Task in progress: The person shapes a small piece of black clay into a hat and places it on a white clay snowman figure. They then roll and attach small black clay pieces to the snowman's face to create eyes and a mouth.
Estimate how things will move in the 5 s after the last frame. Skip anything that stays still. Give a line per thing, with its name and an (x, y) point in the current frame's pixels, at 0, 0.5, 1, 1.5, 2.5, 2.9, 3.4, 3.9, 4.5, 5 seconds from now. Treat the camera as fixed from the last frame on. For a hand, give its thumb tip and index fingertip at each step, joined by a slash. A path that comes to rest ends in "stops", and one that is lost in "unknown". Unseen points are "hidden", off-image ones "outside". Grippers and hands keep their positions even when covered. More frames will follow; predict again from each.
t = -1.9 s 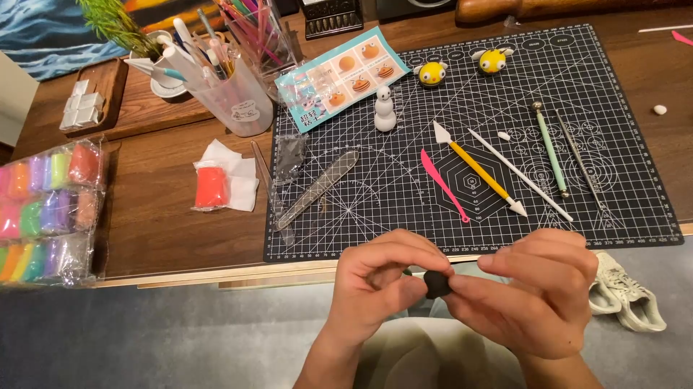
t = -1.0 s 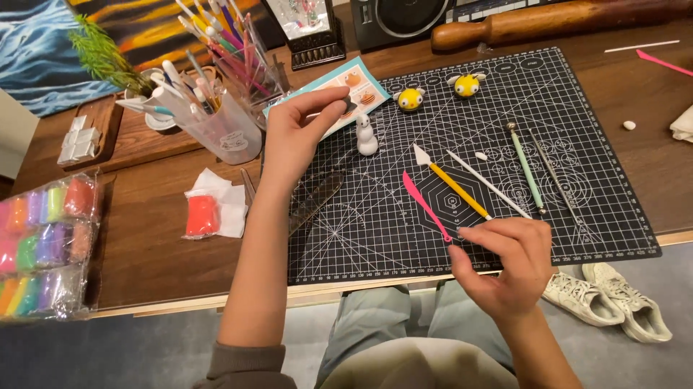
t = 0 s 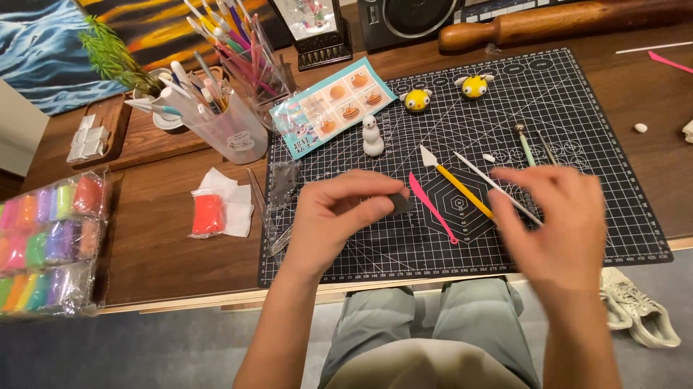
black clay hat: (397, 203) (403, 232) (402, 255) (422, 287) (423, 298) (423, 296) (436, 262) (458, 277) (459, 289) (452, 282)
metal ball-tipped sculpting tool: (548, 152) (565, 178) (578, 153) (413, 299) (457, 295) (458, 293) (471, 265) (504, 291) (508, 327) (508, 341)
left hand: (390, 204)/(397, 187) (396, 233)/(399, 217) (393, 257)/(399, 237) (410, 291)/(414, 262) (412, 300)/(417, 265) (410, 297)/(417, 265) (430, 257)/(431, 232) (441, 297)/(436, 260) (446, 296)/(442, 274) (438, 289)/(435, 262)
right hand: (494, 191)/(497, 172) (540, 179)/(545, 160) (597, 167)/(592, 170) (468, 285)/(462, 282) (493, 277)/(488, 270) (493, 278)/(490, 269) (436, 285)/(444, 240) (453, 279)/(458, 257) (456, 290)/(462, 266) (457, 290)/(461, 259)

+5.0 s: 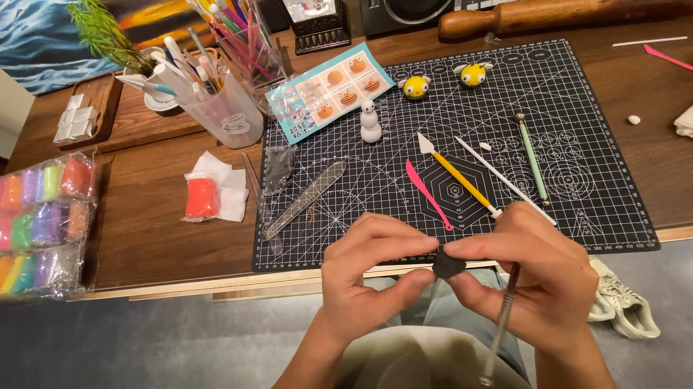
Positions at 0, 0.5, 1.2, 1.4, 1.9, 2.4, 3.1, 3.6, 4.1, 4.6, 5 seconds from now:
black clay hat: (447, 264) (436, 258) (436, 260) (433, 259) (386, 177) (356, 88) (361, 95) stops
metal ball-tipped sculpting tool: (507, 303) (491, 299) (493, 302) (490, 298) (518, 223) (566, 170) (553, 169) stops
left hand: (433, 270)/(431, 244) (424, 252)/(432, 243) (423, 249)/(432, 244) (422, 255)/(431, 247) (379, 178)/(390, 171) (351, 84)/(358, 83) (353, 91)/(361, 88) stops
right hand: (451, 273)/(456, 243) (443, 263)/(451, 238) (441, 263)/(445, 242) (438, 264)/(440, 244) (485, 217)/(493, 190) (569, 174)/(575, 157) (561, 175)/(560, 164) (558, 176)/(558, 165) stops

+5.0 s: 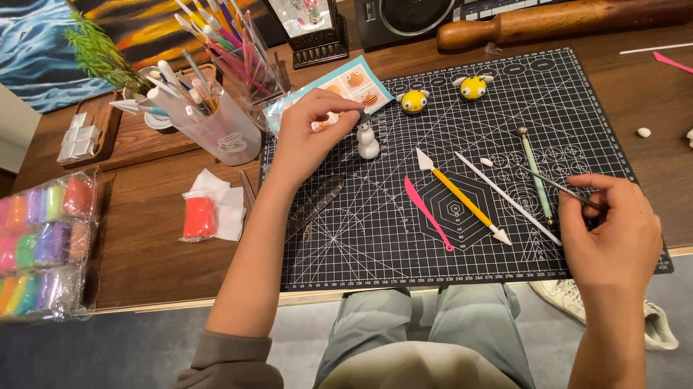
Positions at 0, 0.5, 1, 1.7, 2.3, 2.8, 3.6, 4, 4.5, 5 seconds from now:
left hand: (355, 113)/(363, 108) (352, 109)/(360, 108) (355, 111)/(362, 110) (355, 109)/(363, 106) (357, 112)/(364, 107) (356, 111)/(364, 107) (357, 112)/(364, 107) (356, 113)/(364, 108) (352, 108)/(361, 101) (348, 135)/(353, 115)

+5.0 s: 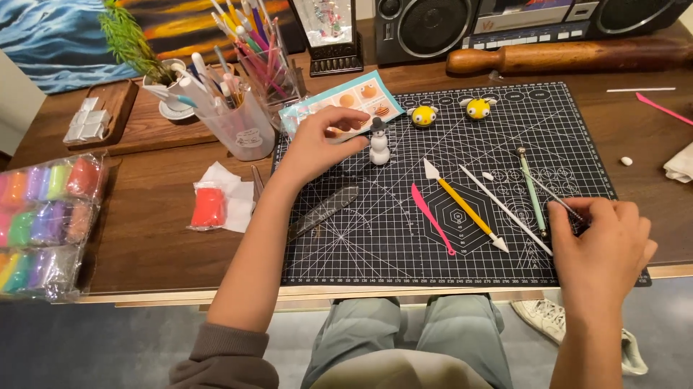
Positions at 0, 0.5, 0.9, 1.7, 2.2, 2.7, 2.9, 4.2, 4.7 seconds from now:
left hand: (365, 140)/(371, 122) (378, 146)/(376, 132) (379, 149)/(373, 129) (380, 145)/(373, 128) (377, 137)/(376, 112) (376, 136)/(376, 113) (375, 133)/(375, 114) (380, 143)/(377, 132) (377, 140)/(376, 128)
right hand: (556, 204)/(565, 207) (410, 119)/(410, 111) (376, 92)/(369, 86) (380, 118)/(374, 110) (386, 137)/(384, 110) (386, 134)/(382, 114) (386, 136)/(383, 114) (378, 122)/(372, 117) (379, 136)/(372, 119)

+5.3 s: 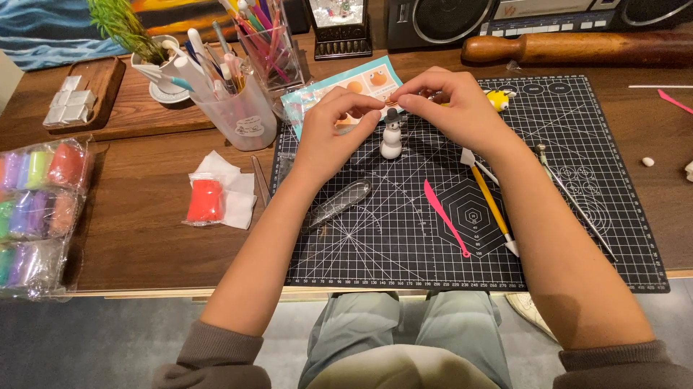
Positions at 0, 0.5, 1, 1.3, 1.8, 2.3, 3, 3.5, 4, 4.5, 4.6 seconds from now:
left hand: (377, 113)/(384, 108) (373, 123)/(384, 116) (383, 124)/(388, 122) (388, 133)/(390, 122) (377, 120)/(386, 113) (287, 43)/(299, 38) (399, 214)/(393, 206) outside (255, 317)/(263, 314) (358, 243)/(360, 235) (364, 225)/(364, 208)
right hand: (400, 100)/(392, 99) (390, 108)/(385, 106) (390, 108)/(385, 107) (391, 107)/(386, 108) (443, 54)/(428, 51) (461, 241)/(457, 230) (477, 214)/(470, 208) (592, 332)/(600, 331) unknown

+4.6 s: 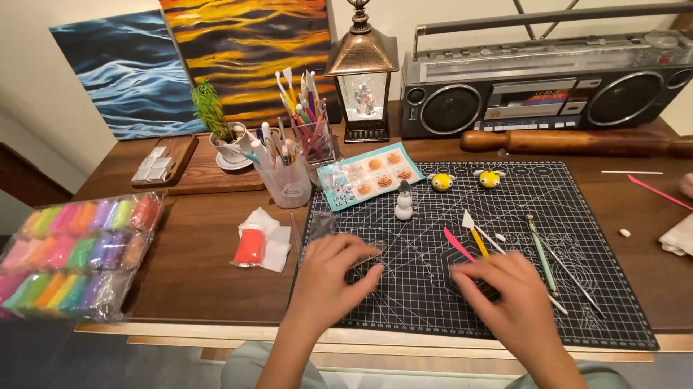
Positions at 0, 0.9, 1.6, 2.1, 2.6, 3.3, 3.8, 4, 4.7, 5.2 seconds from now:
black clay in plastic wrapper: (323, 225) (323, 225) (345, 222) (363, 227) (389, 262) (343, 235) (353, 246) (353, 243) (353, 233) (353, 233)
left hand: (380, 267)/(380, 255) (362, 231)/(359, 217) (340, 230)/(352, 216) (352, 229)/(362, 216) (377, 259)/(387, 250) (344, 235)/(357, 226) (366, 241)/(372, 234) (384, 250)/(389, 242) (411, 263)/(415, 255) (412, 265)/(414, 260)
right hand: (457, 280)/(453, 273) (452, 246)/(446, 235) (410, 271)/(407, 256) (406, 279)/(400, 265) (402, 279)/(393, 268) (398, 227)/(397, 229) (412, 259)/(415, 261) (425, 257)/(421, 257) (426, 260)/(421, 261) (422, 265)/(424, 265)

